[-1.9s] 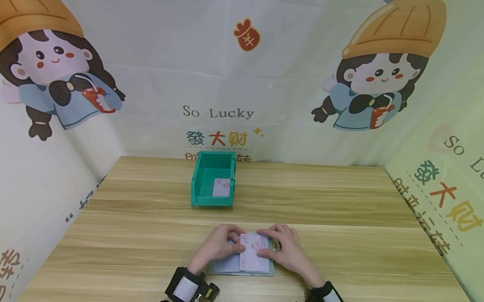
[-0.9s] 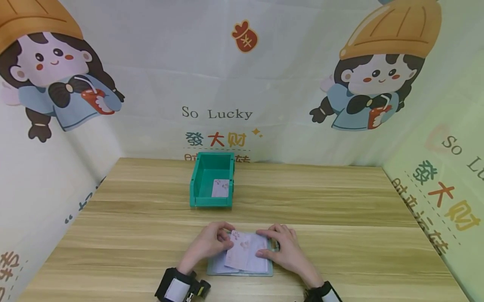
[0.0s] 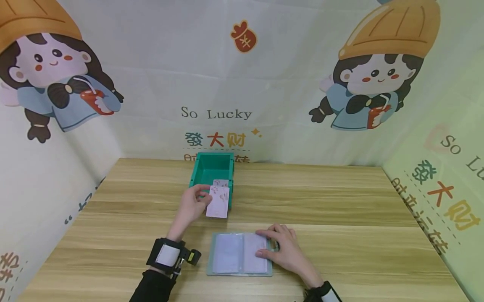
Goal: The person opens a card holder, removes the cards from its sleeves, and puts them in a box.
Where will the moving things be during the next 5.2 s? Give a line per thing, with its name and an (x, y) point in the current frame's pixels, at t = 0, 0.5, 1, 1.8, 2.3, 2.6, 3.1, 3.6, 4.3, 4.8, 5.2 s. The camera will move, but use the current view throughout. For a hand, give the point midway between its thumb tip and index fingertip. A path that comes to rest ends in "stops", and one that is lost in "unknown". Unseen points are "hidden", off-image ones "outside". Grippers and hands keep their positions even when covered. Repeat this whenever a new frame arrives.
pale pink illustrated card: (218, 202) (217, 183) (220, 185) stops
left hand: (208, 190) (204, 174) (211, 179) (215, 189) (238, 230) (235, 236) (235, 232) (228, 226) (224, 229) (236, 235) (239, 235)
right hand: (249, 237) (249, 236) (250, 236) (249, 236) (249, 234) (249, 235) (251, 237) (238, 245) (251, 235) stops

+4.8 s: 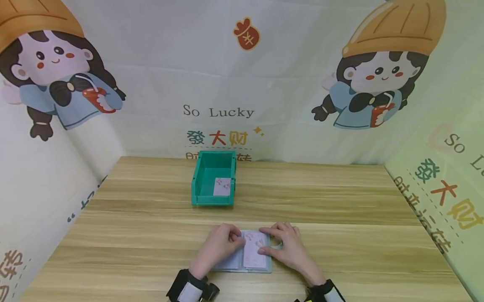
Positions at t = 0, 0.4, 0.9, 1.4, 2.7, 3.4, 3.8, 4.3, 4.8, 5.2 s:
pale pink illustrated card: (256, 250) (255, 249) (255, 250) (254, 249) (239, 246) (225, 218) (219, 193) (219, 178) (222, 182) (222, 185)
left hand: (238, 233) (241, 234) (241, 232) (240, 232) (228, 228) (215, 204) (209, 187) (209, 174) (212, 176) (213, 181)

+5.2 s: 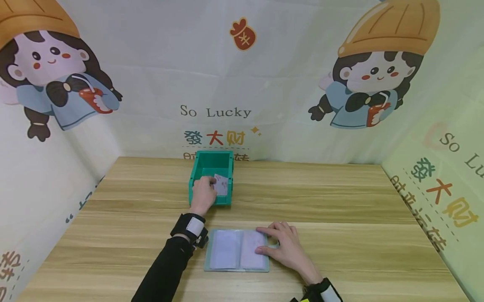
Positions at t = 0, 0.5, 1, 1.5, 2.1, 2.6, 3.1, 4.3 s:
left hand: (211, 181) (213, 189) (218, 184) (235, 228) (238, 236) (239, 233) (238, 224) (225, 228)

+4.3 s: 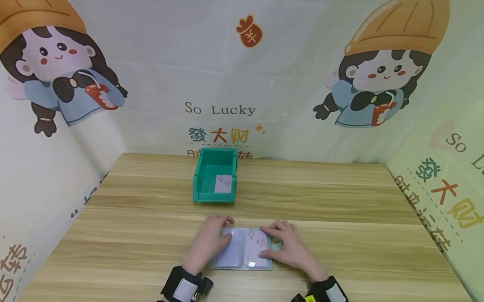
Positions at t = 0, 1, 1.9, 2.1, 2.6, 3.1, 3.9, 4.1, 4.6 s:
pale pink illustrated card: (256, 247) (254, 247) (254, 246) (253, 246) (252, 246) (247, 245) (218, 186) (218, 182) (223, 182)
left hand: (228, 225) (240, 231) (239, 230) (240, 229) (239, 229) (235, 227) (208, 178) (209, 175) (215, 177)

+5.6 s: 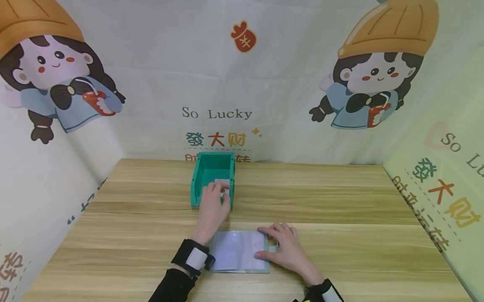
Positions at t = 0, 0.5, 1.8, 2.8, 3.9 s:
left hand: (224, 190) (242, 237) (242, 236) (228, 225) (238, 236)

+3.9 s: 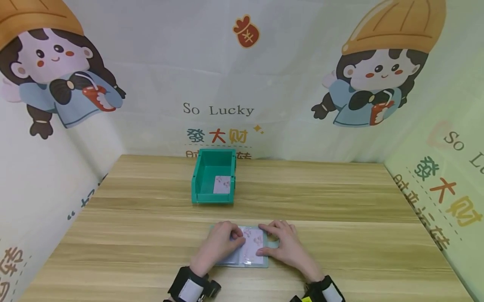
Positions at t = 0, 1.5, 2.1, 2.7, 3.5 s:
pale pink illustrated card: (253, 245) (250, 245) (245, 245) (228, 237) (218, 185)
left hand: (239, 233) (236, 229) (233, 227) (219, 221) (207, 179)

